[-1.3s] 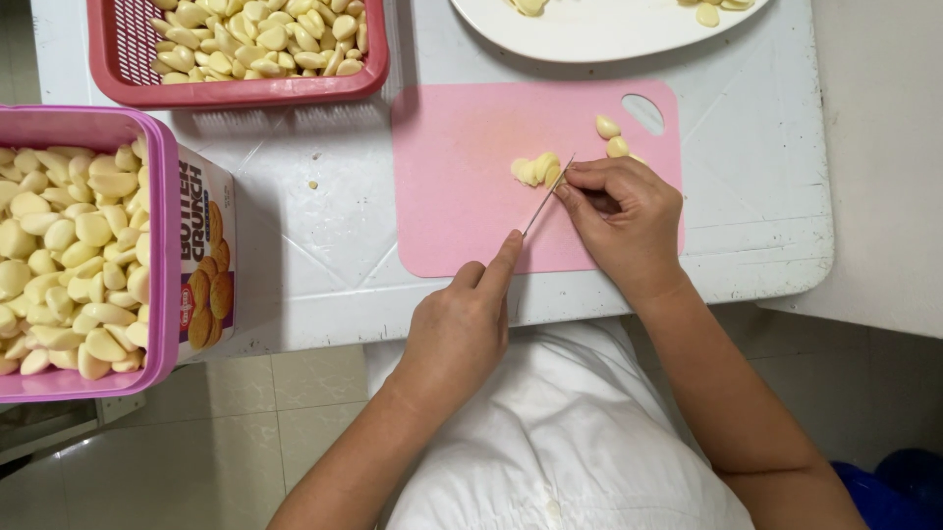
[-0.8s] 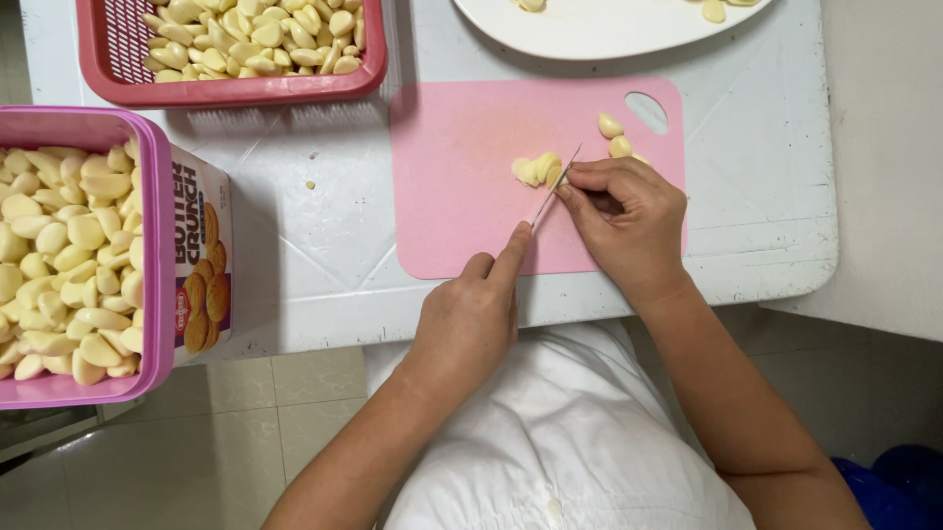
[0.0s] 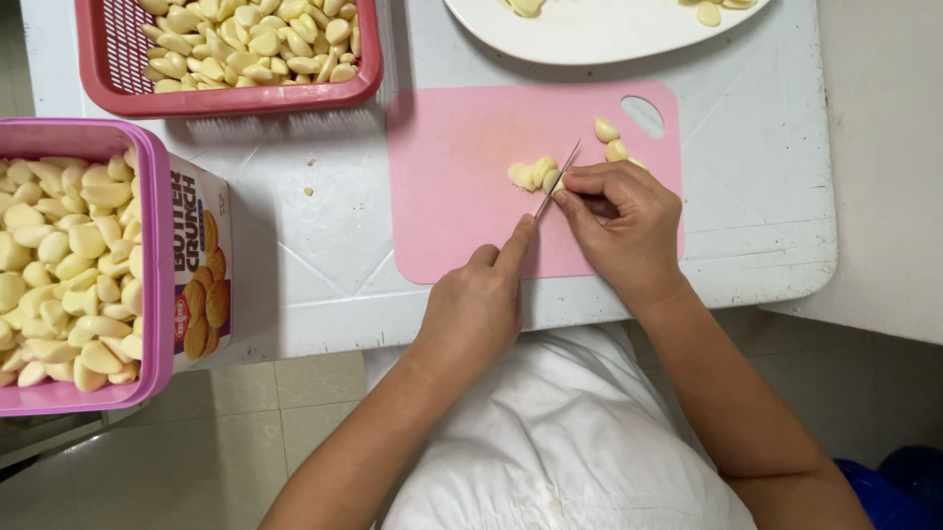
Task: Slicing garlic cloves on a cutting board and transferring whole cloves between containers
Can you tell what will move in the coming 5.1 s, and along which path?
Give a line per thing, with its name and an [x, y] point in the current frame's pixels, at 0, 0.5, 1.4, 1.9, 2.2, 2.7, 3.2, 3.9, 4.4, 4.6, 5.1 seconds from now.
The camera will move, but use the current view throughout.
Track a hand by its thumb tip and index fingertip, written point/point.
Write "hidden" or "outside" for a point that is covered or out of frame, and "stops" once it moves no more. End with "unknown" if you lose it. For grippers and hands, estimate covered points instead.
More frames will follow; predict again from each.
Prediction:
small paring knife: [551, 190] [543, 204] [549, 198] [547, 201] [549, 195] [545, 199] [541, 209] [546, 200] [555, 185] stops
left hand: [501, 280]/[525, 224] [492, 300]/[515, 240] [498, 287]/[521, 234] [495, 289]/[519, 233] [496, 284]/[521, 230] [493, 292]/[518, 231] [490, 303]/[513, 243] [493, 291]/[519, 234] [501, 276]/[526, 220] stops

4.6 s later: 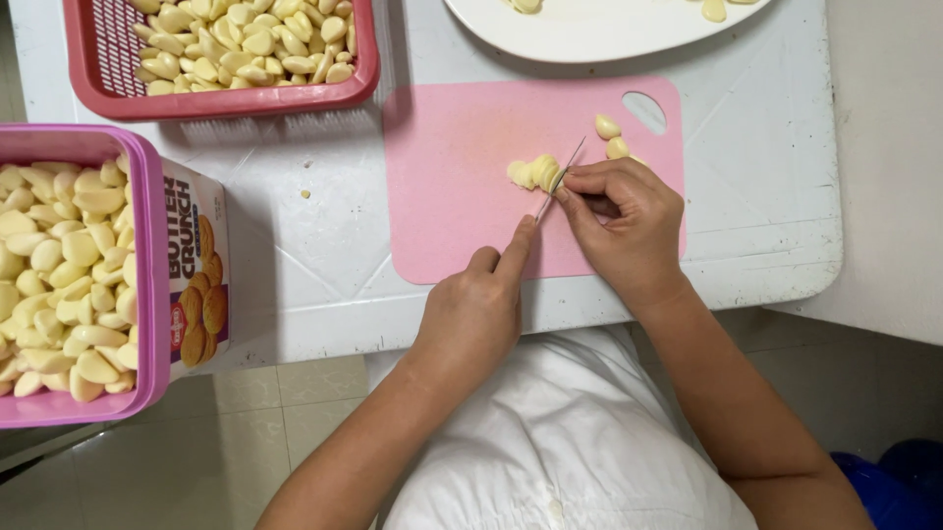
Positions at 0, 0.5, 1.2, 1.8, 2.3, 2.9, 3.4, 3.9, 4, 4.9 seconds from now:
small paring knife: [554, 188] [553, 191] [540, 211] [545, 203] [549, 192] [540, 213] [541, 210] [545, 203] [547, 202] [555, 187]
left hand: [499, 282]/[525, 224] [498, 281]/[525, 222] [488, 303]/[512, 247] [495, 294]/[518, 238] [498, 284]/[523, 226] [486, 309]/[510, 249] [490, 302]/[512, 247] [499, 293]/[519, 239] [499, 292]/[520, 237] [499, 286]/[526, 215]

